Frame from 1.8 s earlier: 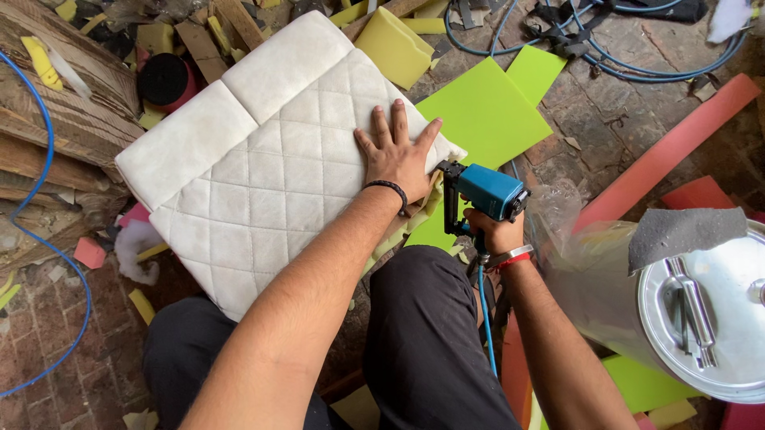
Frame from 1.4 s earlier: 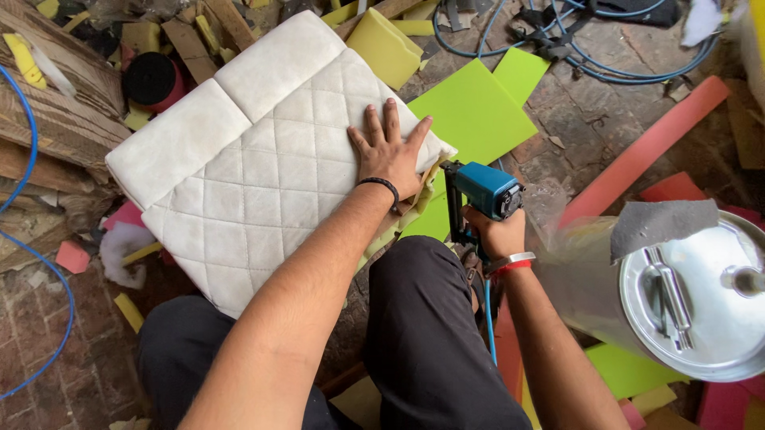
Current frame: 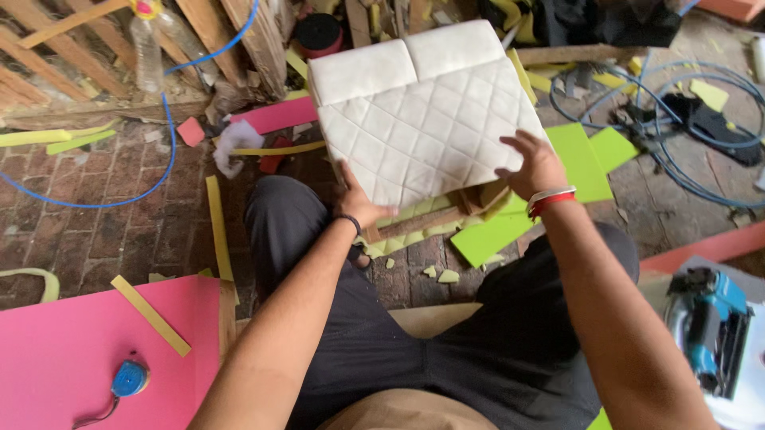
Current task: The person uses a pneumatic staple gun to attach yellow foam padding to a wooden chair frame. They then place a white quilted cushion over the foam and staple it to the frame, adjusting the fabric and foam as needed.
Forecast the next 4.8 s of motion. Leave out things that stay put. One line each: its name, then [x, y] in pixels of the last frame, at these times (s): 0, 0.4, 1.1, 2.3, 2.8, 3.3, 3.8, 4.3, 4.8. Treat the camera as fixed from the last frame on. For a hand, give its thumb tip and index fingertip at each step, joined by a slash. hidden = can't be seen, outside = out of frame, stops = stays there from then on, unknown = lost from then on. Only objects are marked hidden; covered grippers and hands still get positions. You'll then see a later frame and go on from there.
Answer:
wooden chair frame with white quilted cushion: [424, 122] [428, 105] stops
left hand: [392, 211]/[339, 154] [363, 197]/[357, 144] [378, 178]/[354, 127] [412, 177]/[411, 170] [397, 128]/[379, 99] [386, 96]/[362, 66] [421, 166]/[423, 132] [426, 177]/[441, 148] [401, 165]/[435, 141]
right hand: [501, 176]/[504, 137] [453, 183]/[479, 121] [443, 185]/[467, 123] [421, 178]/[431, 169] [426, 172]/[427, 173] [428, 175]/[429, 175] [431, 192]/[432, 187] [428, 181]/[432, 186] [486, 188]/[496, 182]

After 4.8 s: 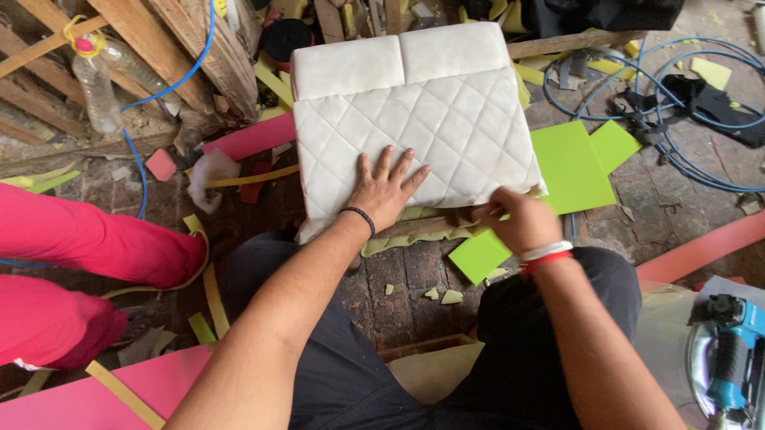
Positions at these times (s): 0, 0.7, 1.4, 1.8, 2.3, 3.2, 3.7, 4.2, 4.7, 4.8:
blue pneumatic staple gun: [732, 352] [752, 331] [481, 219] [446, 243] [437, 242] [402, 248] [382, 251] [359, 257] [347, 258] [359, 260]
left hand: [393, 194]/[427, 164] [391, 193]/[425, 163] [393, 188]/[435, 170] [393, 185]/[436, 171] [391, 184]/[437, 171] [361, 213]/[377, 162] [350, 212]/[373, 163] [351, 179]/[372, 157] [351, 168]/[372, 152] [354, 167]/[367, 147]
right hand: [489, 215]/[499, 206] [717, 345]/outside [460, 218]/[472, 215] [428, 248]/[442, 249] [422, 243]/[435, 248] [392, 250]/[405, 243] [372, 254]/[386, 246] [360, 261]/[370, 246] [356, 266]/[363, 246] [365, 268]/[374, 249]

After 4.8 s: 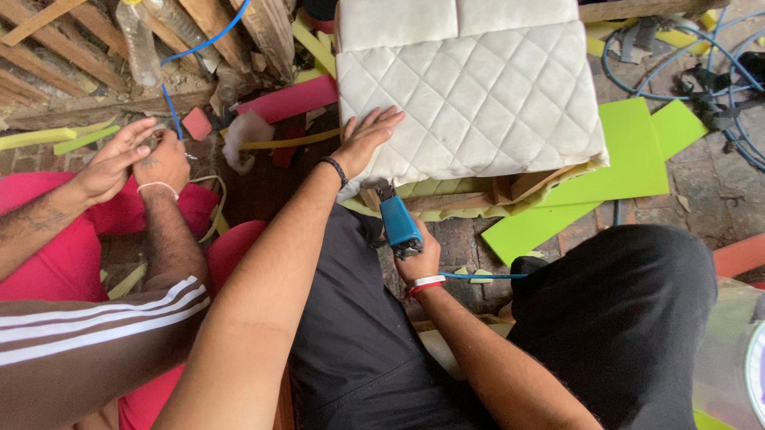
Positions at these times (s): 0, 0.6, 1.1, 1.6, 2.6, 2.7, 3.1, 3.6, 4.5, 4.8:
blue pneumatic staple gun: [398, 221] [556, 220] [567, 212] [553, 213] [528, 210] [527, 210] [514, 212] [498, 214] outside outside
left hand: [394, 128]/[408, 108] [531, 159]/[551, 131] [508, 180]/[554, 142] [502, 178]/[557, 140] [459, 176]/[509, 128] [461, 176]/[504, 126] [477, 137]/[504, 113] [473, 135]/[501, 115] [484, 154]/[485, 121] [478, 176]/[477, 134]
right hand: [396, 236]/[407, 218] [519, 227]/[531, 230] [534, 220]/[549, 217] [522, 219]/[537, 219] [502, 218]/[514, 221] [501, 218]/[514, 221] [487, 220]/[500, 227] [477, 221]/[488, 228] [726, 175]/outside outside

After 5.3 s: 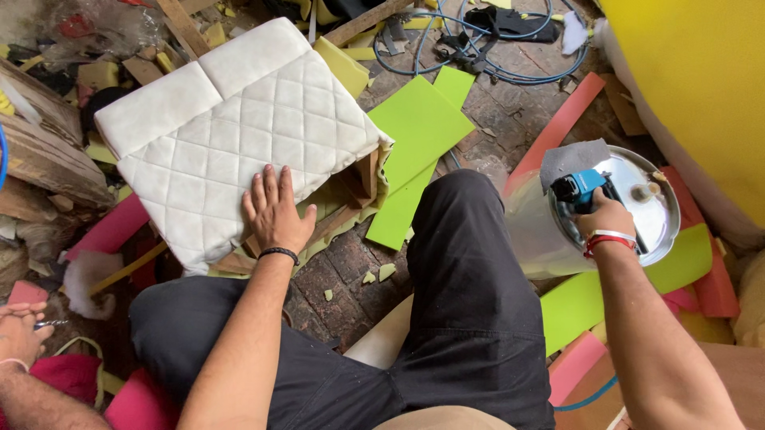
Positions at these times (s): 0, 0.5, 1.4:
left hand: [311, 207]/[283, 166] [389, 234]/[378, 191] [463, 318]/[471, 305]
right hand: [574, 215]/[593, 194] [539, 377]/[538, 342] [508, 429]/[516, 428]

